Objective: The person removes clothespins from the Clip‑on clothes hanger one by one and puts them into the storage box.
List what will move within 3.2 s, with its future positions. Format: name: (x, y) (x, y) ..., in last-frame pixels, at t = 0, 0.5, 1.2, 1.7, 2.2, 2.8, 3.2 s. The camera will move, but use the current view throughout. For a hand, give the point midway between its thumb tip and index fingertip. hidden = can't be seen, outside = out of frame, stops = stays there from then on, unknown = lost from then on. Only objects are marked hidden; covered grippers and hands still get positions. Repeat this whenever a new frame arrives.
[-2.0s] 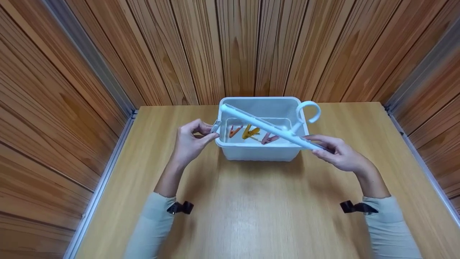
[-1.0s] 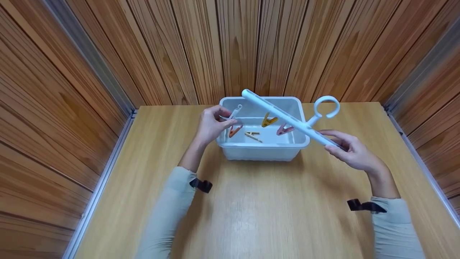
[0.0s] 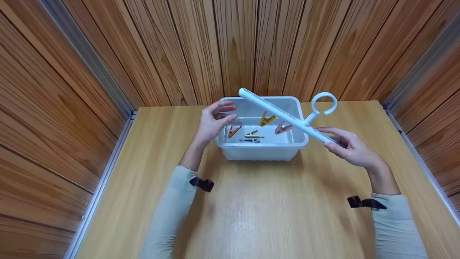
light blue clip-on hanger: (303, 126) (295, 125) (282, 129) stops
yellow clothespin: (266, 119) (258, 120) (245, 129) (243, 131) (241, 135) (237, 130) (233, 125)
pink clothespin: (282, 129) (274, 129) (262, 134) stops
left hand: (238, 110) (239, 117) (242, 124) (244, 128) (244, 129) (239, 132) (237, 127)
right hand: (325, 140) (319, 137) (307, 139) stops

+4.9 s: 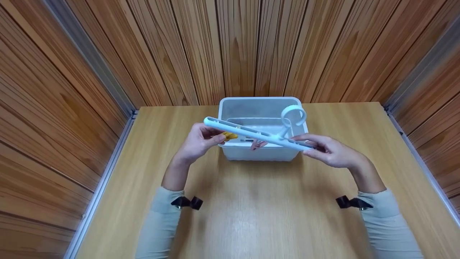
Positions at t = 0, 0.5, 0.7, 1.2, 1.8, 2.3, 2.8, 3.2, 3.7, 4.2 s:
light blue clip-on hanger: (278, 140) (280, 135) (281, 134) (285, 130) (290, 128) (294, 128) (292, 128) (293, 124) (285, 126) (278, 124)
yellow clothespin: (229, 135) (224, 125) (224, 124) (229, 125) (237, 115) (239, 110) (253, 135) stops
pink clothespin: (257, 145) (260, 140) (260, 140) (265, 133) (269, 132) (272, 131) (272, 131) (271, 127) (265, 129) (257, 128)
left hand: (231, 134) (227, 126) (228, 126) (232, 127) (240, 116) (241, 111) (239, 107) (241, 111) (241, 114) (242, 116)
right hand: (302, 147) (306, 143) (305, 143) (309, 141) (312, 141) (313, 143) (314, 142) (314, 139) (307, 139) (301, 137)

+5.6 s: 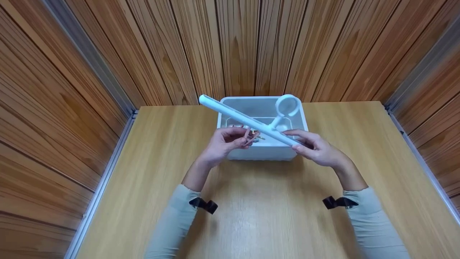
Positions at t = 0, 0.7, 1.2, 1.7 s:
pink clothespin: (249, 137) (246, 138) (243, 134) (242, 130)

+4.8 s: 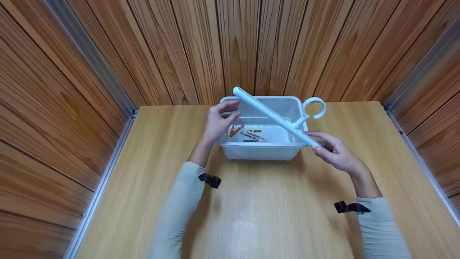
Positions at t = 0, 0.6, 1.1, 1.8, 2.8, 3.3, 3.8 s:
light blue clip-on hanger: (293, 128) (287, 140) (283, 152) (271, 174) (263, 190) stops
left hand: (243, 108) (226, 109) (211, 116) (200, 127) (196, 133) (197, 139) (196, 144)
right hand: (312, 143) (310, 152) (307, 160) (294, 178) (285, 191) (287, 191) (289, 185)

